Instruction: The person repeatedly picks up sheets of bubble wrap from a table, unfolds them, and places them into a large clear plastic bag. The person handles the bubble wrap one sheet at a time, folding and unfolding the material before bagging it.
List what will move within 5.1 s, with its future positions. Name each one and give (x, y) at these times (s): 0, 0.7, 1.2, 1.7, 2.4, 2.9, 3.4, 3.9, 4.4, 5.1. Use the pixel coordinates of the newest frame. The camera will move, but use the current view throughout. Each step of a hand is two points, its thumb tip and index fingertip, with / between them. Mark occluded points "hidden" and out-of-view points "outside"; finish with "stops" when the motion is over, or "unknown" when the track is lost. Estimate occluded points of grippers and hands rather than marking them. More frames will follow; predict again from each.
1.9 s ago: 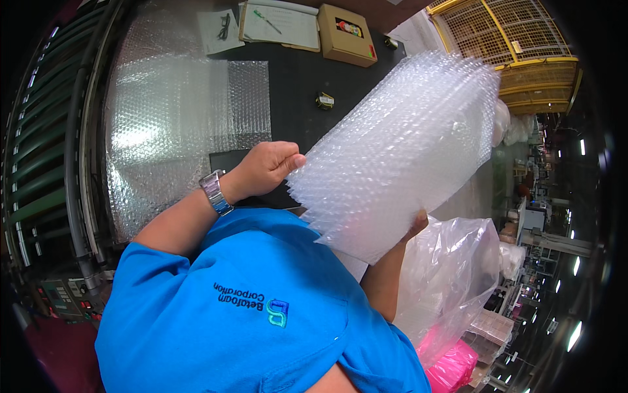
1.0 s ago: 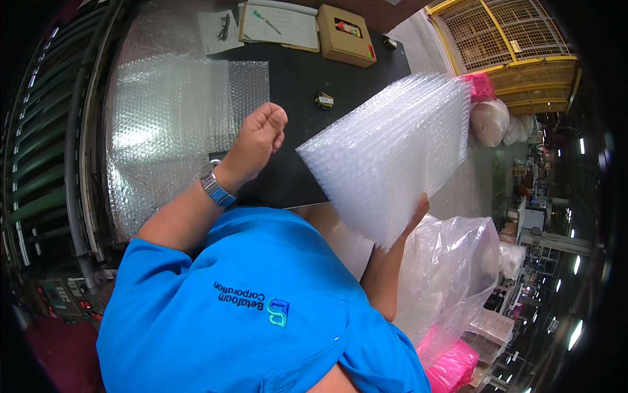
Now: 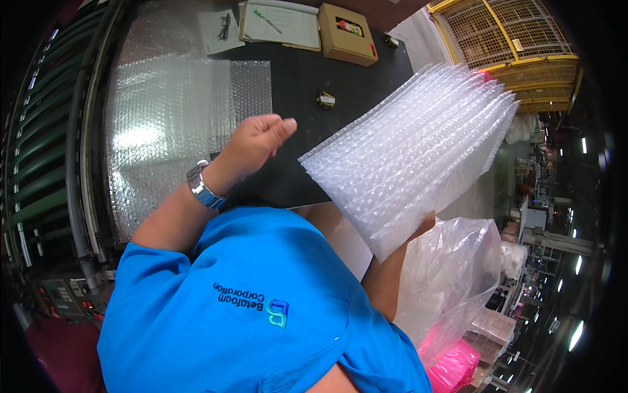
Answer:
stack of bubble wrap sheets: (407, 155) (416, 153) (411, 147) (404, 148) (401, 158) (381, 154) (383, 154) (381, 154) (382, 151) (375, 151)
left hand: (293, 126)/(285, 143) (286, 121)/(286, 133) (300, 148)/(295, 158) (303, 145)/(311, 140) (330, 144)/(335, 123) (336, 79)/(326, 92) (340, 104)/(339, 106) (329, 73)/(332, 81) (329, 61)/(328, 80) (340, 46)/(338, 62)
right hand: (427, 211)/(412, 178) (435, 218)/(410, 179) (425, 215)/(412, 176) (417, 215)/(419, 180) (420, 216)/(400, 182) (408, 222)/(392, 183) (411, 220)/(391, 179) (412, 222)/(390, 178) stops

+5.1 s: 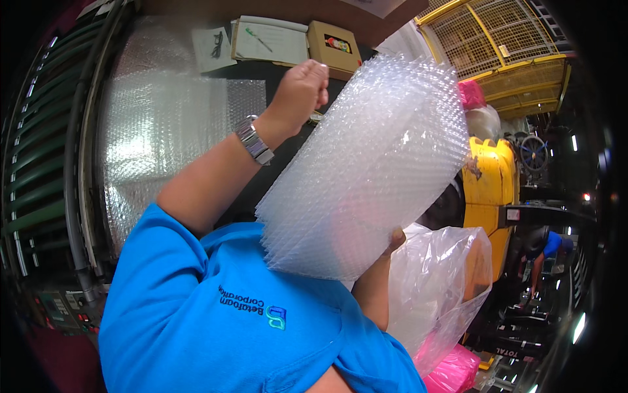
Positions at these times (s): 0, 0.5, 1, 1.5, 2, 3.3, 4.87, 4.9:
stack of bubble wrap sheets: (363, 167) (356, 162) (354, 165) (346, 165) (310, 148) (281, 110) (307, 158) (306, 158)
left hand: (328, 67)/(327, 83) (334, 84)/(324, 102) (298, 75)/(301, 83) (294, 132)/(310, 124) (263, 131)/(280, 139) (219, 125)/(251, 119) (248, 140)/(283, 149) (247, 140)/(282, 149)
right hand: (399, 233)/(374, 191) (386, 225)/(382, 191) (384, 223)/(380, 190) (372, 212)/(378, 180) (407, 177)/(375, 146) (395, 179)/(381, 190) (375, 63)/(367, 70) (377, 60)/(368, 67)

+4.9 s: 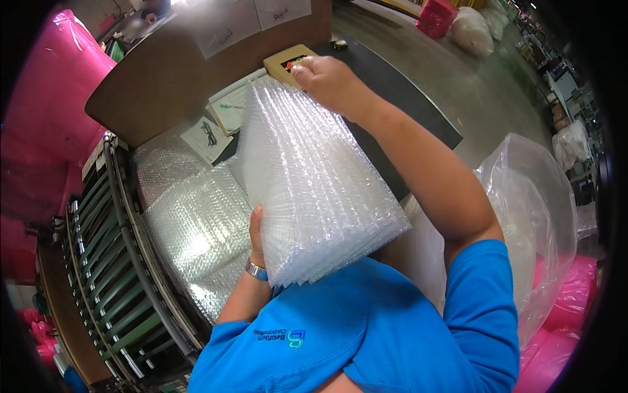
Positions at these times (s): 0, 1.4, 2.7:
stack of bubble wrap sheets: (314, 187) (321, 192) (295, 167)
right hand: (292, 74)/(297, 82) (264, 93)/(280, 88) (319, 75)/(322, 88)

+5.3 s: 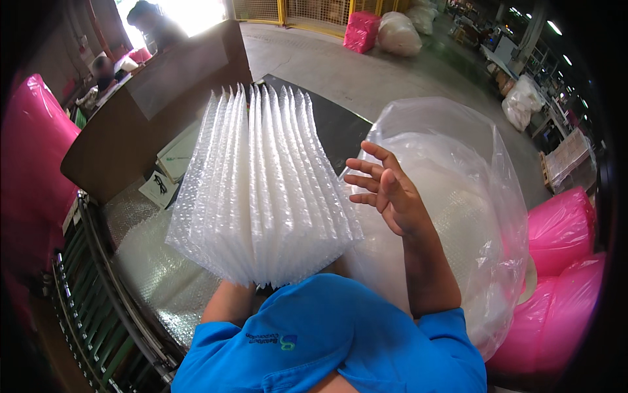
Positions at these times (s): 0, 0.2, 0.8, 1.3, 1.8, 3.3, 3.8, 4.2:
stack of bubble wrap sheets: hidden (313, 183) (368, 172) (385, 164) (391, 165) (383, 178) (379, 191) (388, 182)
right hand: (396, 168)/(363, 149) (423, 195)/(379, 153) (420, 205)/(396, 178) (436, 204)/(409, 182) (442, 208)/(412, 189) (426, 228)/(415, 190) (421, 232)/(413, 189) (431, 229)/(414, 196)

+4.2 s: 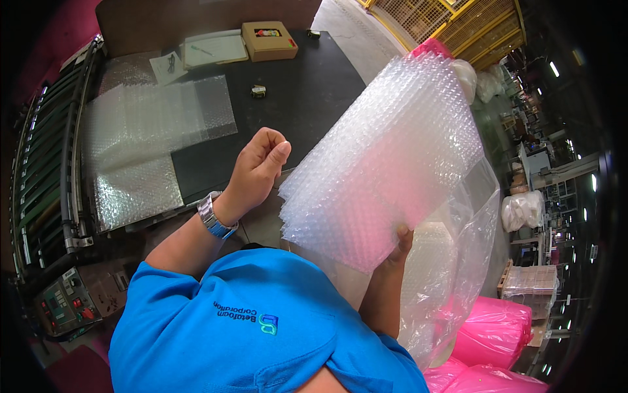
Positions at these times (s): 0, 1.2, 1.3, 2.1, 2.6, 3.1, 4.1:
stack of bubble wrap sheets: (383, 165) (360, 176) (361, 178) (416, 239) (399, 256) (398, 244) (388, 228)
large clear plastic bag: (432, 260) (432, 260) (432, 260) (420, 253) (493, 286) (451, 283) (398, 267)
left hand: (285, 142)/(285, 154) (301, 87)/(301, 110) (292, 80)/(293, 97) (347, 190)/(349, 163) (405, 186)/(429, 124) (447, 176)/(466, 144) (422, 113)/(444, 91)
right hand: (400, 229)/(397, 195) (385, 247)/(386, 201) (385, 248)/(386, 203) (427, 280)/(421, 270) (392, 303)/(403, 282) (400, 301)/(411, 276) (398, 265)/(407, 226)

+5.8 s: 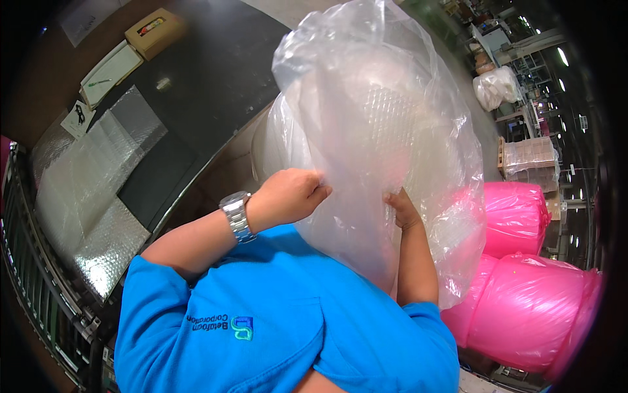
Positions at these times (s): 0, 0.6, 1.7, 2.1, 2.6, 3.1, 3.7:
stack of bubble wrap sheets: (363, 152) (334, 151) hidden hidden hidden hidden hidden
large clear plastic bag: (373, 152) (378, 161) (311, 131) (255, 122) (180, 46) stops
stack of bubble wrap sheets: (98, 167) (98, 167) (98, 167) (98, 167) (98, 167) (109, 180) (103, 182)
left hand: (330, 194)/(314, 191) (428, 195)/(428, 195) (376, 196)/(369, 190) (224, 190)/(239, 180) (103, 189)/(111, 180) (52, 212)/(49, 211) (74, 180)/(71, 184)
right hand: (383, 198)/(384, 171) (365, 162)/(373, 141) (392, 135)/(392, 128) outside (123, 89)/(131, 80) (158, 113)/(164, 114) (107, 134)/(109, 143)

